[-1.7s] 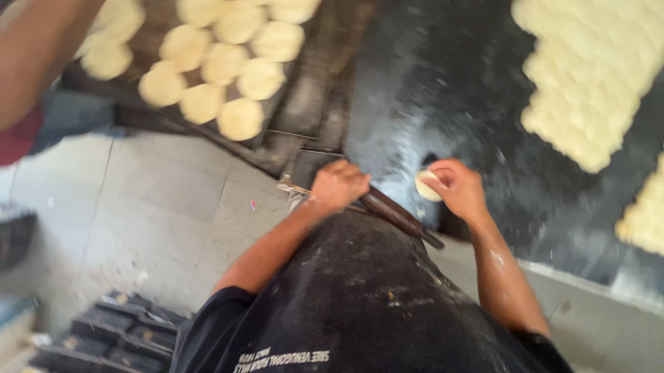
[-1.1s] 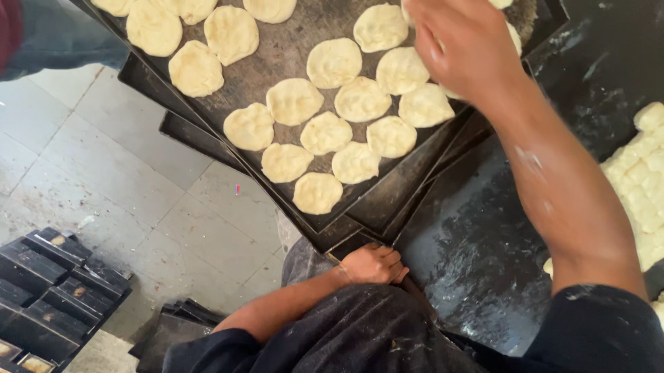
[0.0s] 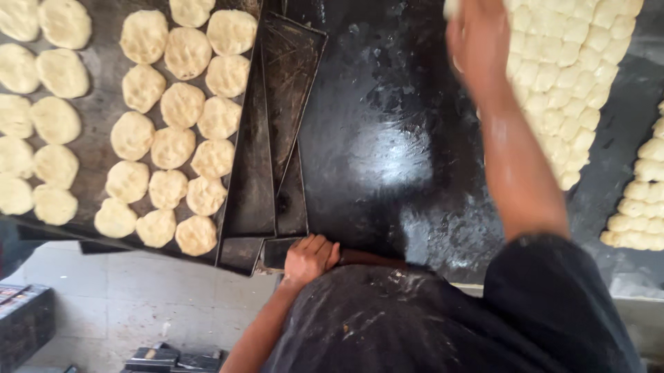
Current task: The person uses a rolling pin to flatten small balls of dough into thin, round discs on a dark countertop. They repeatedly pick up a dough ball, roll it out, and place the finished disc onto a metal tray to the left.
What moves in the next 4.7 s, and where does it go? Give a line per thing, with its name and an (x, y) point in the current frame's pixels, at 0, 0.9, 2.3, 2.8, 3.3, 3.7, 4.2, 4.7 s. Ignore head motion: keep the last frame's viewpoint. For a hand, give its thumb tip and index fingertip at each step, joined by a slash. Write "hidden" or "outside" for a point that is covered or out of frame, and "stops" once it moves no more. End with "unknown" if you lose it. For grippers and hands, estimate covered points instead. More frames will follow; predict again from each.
dark wooden rolling pin: (358, 258) (363, 290) (335, 269) (333, 239) (343, 239) (346, 244) (340, 272) (334, 294)
small piece of dough: (452, 8) (405, 229) (383, 235) (302, 125) outside hidden hidden hidden
left hand: (337, 243)/(327, 252) (337, 256)/(324, 264) (323, 244)/(311, 248) (321, 226)/(310, 233) (327, 224)/(316, 231) (321, 228)/(309, 239) (314, 248)/(301, 257) (314, 258)/(301, 264)
right hand: (452, 60)/(458, 38) (376, 253)/(398, 221) (378, 223)/(374, 215) outside outside (389, 98)/(390, 91) (415, 191)/(415, 174) (365, 244)/(365, 235)

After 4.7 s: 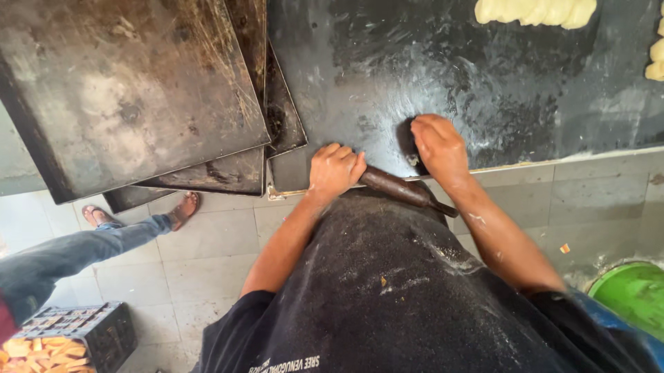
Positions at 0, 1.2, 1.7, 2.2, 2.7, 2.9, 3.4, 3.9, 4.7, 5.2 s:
dark wooden rolling pin: (392, 186) (388, 153) (373, 184) (355, 175) (369, 176) (375, 179) (373, 183) (372, 186) (385, 140) (362, 194)
small piece of dough: hidden (403, 133) (415, 143) (219, 114) (222, 136) stops
small piece of dough: hidden hidden hidden hidden hidden hidden (380, 126) (386, 132) (393, 141) (384, 155)
left hand: (363, 156)/(351, 167) (357, 144)/(347, 154) (351, 160)/(341, 169) (343, 152)/(332, 162) (340, 163)/(339, 163) (341, 157)/(329, 169) (342, 161)/(331, 171) (345, 160)/(333, 169) (351, 126)/(342, 138) (333, 170)/(320, 179)
right hand: (413, 128)/(411, 118) (407, 133)/(411, 122) (408, 136)/(400, 123) (234, 128)/(211, 133) (381, 62)/(377, 53) outside (391, 132)/(381, 115) (395, 135)/(394, 104) (426, 112)/(432, 120) (381, 156)/(380, 146)

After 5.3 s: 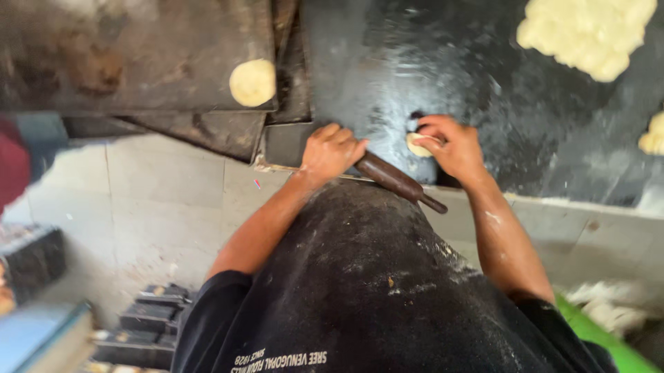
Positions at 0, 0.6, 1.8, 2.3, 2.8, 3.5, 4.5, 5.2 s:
dark wooden rolling pin: (388, 176) (370, 164) (387, 171) (396, 174) (387, 180) (408, 128) (372, 166) (387, 160)
small piece of dough: (419, 144) (230, 7) (247, 26) stops
small piece of dough: hidden hidden hidden hidden (426, 111) (421, 119) outside outside
left hand: (366, 144)/(348, 151) (367, 136)/(348, 141) (371, 138)/(354, 144) (374, 137)/(358, 145) (372, 139)/(356, 146) (375, 102)/(360, 110) (369, 140)/(349, 145) (369, 135)/(350, 144)
right hand: (419, 141)/(424, 125) (245, 25)/(222, 25) unknown

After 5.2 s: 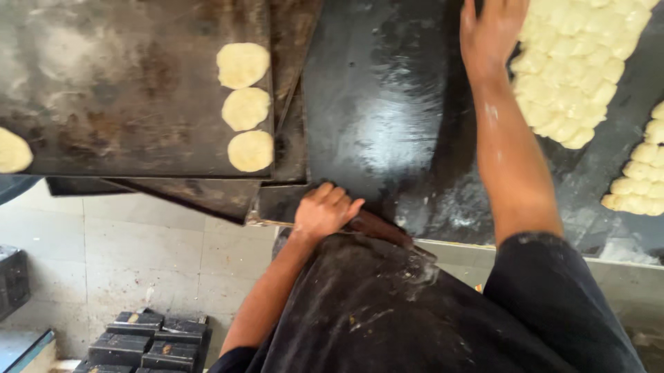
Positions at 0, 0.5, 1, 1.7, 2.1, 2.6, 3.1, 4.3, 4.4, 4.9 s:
dark wooden rolling pin: (376, 227) (391, 244) (379, 251) (399, 207) (388, 223) (364, 252) (359, 243) (359, 250) (359, 253) (379, 207)
small piece of dough: hidden hidden hidden (408, 206) (408, 206) (408, 211) (197, 148) (188, 151) stops
small piece of dough: hidden (403, 154) (403, 154) (403, 154) (403, 154) (403, 154) (403, 154) (398, 193) stops
left hand: (359, 202)/(341, 210) (367, 211)/(350, 217) (367, 213)/(349, 218) (368, 183)/(354, 189) (363, 201)/(350, 207) (351, 222)/(337, 223) (358, 215)/(342, 216) (340, 215)/(327, 221) (341, 216)/(327, 223) (347, 186)/(336, 192)

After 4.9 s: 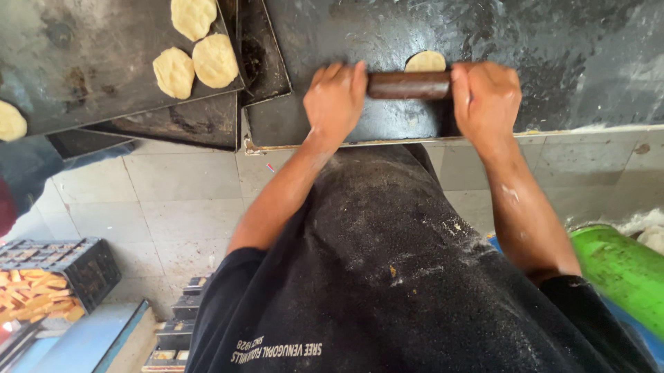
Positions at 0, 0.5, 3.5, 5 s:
dark wooden rolling pin: (409, 85) (408, 107) (376, 135) (368, 156)
small piece of dough: (425, 65) (424, 80) (129, 19) (129, 19)
left hand: (365, 68)/(354, 82) (368, 86)/(358, 96) (341, 102)/(329, 113) (339, 111)/(327, 122)
right hand: (457, 69)/(456, 71) (428, 78)/(434, 62) unknown

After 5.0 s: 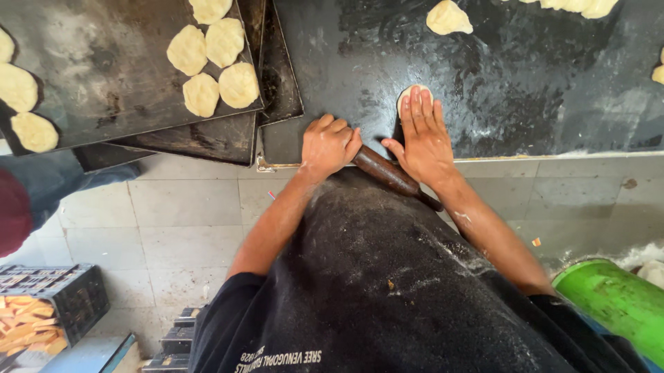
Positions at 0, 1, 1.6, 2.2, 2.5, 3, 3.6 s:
dark wooden rolling pin: (384, 171) (373, 161) (372, 155) (369, 153) (383, 160) (389, 162) (384, 170)
small piece of dough: (413, 100) (396, 119) (292, 66) (167, 2) stops
small piece of dough: (448, 19) (448, 19) (448, 19) (448, 19) (448, 19) (472, 63) hidden
left hand: (358, 130)/(346, 140) (339, 131)/(330, 141) (358, 127)/(346, 137) (358, 131)/(347, 137) (355, 137)/(347, 140) (359, 129)/(347, 138) (357, 131)/(345, 140)
right hand: (383, 140)/(406, 95) (394, 124)/(396, 111) (291, 63)/(278, 53) outside (378, 72)/(378, 60) (465, 65)/(467, 55) (410, 113)/(408, 100)

